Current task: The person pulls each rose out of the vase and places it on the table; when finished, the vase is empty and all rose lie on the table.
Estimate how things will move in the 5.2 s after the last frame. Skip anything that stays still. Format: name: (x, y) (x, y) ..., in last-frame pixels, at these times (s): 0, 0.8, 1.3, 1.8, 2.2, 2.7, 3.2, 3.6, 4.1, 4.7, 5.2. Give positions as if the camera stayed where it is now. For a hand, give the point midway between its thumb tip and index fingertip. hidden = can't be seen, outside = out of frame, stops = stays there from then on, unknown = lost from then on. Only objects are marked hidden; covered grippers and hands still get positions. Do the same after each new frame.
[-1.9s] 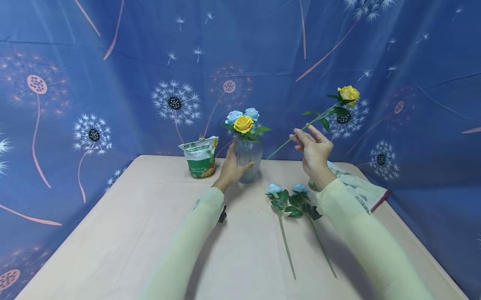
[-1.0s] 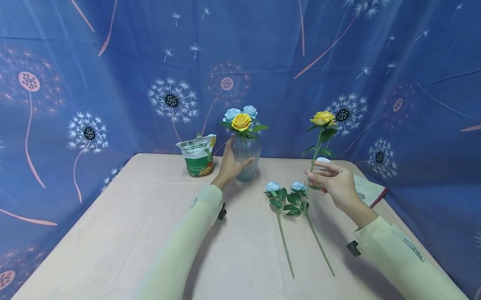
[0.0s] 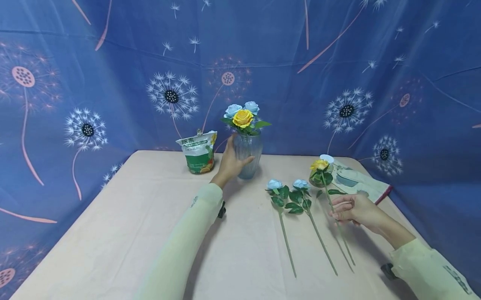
yellow rose: (328, 197) (331, 209) (329, 209) (327, 211) (329, 212) (329, 213) (326, 192) stops
right hand: (338, 210) (344, 224) (342, 225) (341, 226) (343, 227) (342, 228) (344, 224) (339, 210) (320, 195) (288, 174) (268, 151)

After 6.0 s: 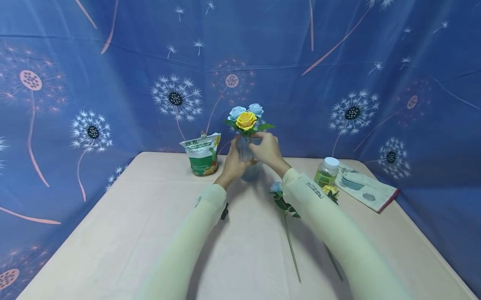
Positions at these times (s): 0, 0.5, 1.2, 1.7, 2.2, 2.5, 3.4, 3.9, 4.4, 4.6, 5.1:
yellow rose: (247, 133) (249, 132) (256, 132) (261, 132) (263, 128) (268, 127) (278, 125) (289, 123) (295, 122) (300, 120) (313, 115)
right hand: (253, 139) (253, 138) (257, 133) (261, 133) (264, 128) (267, 129) (276, 125) (285, 124) (290, 122) (295, 119) (310, 114)

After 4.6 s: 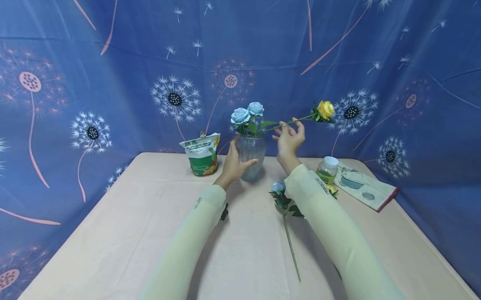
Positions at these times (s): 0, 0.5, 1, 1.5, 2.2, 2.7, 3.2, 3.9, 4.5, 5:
yellow rose: (299, 120) (313, 115) (326, 115) (328, 126) (344, 157) (375, 186) (371, 206) (364, 216) (360, 218) (360, 218)
right hand: (294, 119) (309, 114) (324, 115) (325, 130) (338, 161) (360, 192) (371, 212) (375, 223) (371, 229) (373, 230)

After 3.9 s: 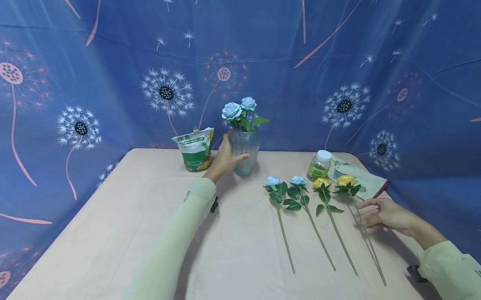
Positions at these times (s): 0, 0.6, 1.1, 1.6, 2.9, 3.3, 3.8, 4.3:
right hand: (367, 215) (363, 221) (364, 222) (365, 221) (365, 195) (346, 185) (314, 177) (283, 166)

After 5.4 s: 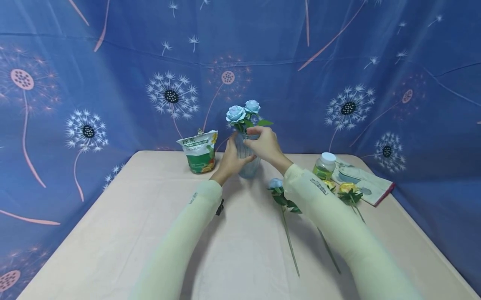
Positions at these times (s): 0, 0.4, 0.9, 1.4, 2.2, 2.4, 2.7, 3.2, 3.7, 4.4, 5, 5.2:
light blue rose: (240, 127) (239, 127) (242, 126) (248, 126) (254, 127) (254, 127) (256, 127) (258, 127) (259, 130) (277, 122) (291, 122) (292, 122)
right hand: (249, 135) (245, 134) (248, 134) (250, 133) (255, 128) (255, 128) (255, 130) (257, 130) (258, 130) (271, 121) (284, 120) (284, 120)

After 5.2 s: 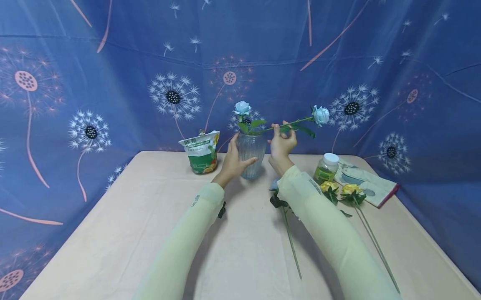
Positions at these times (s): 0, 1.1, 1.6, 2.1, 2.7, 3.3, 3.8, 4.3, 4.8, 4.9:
light blue rose: (294, 122) (308, 123) (300, 134) (293, 145) (278, 167) (264, 197) (259, 206) (259, 211) stops
right hand: (286, 120) (304, 124) (297, 142) (290, 158) (278, 184) (268, 211) (263, 218) (264, 222) stops

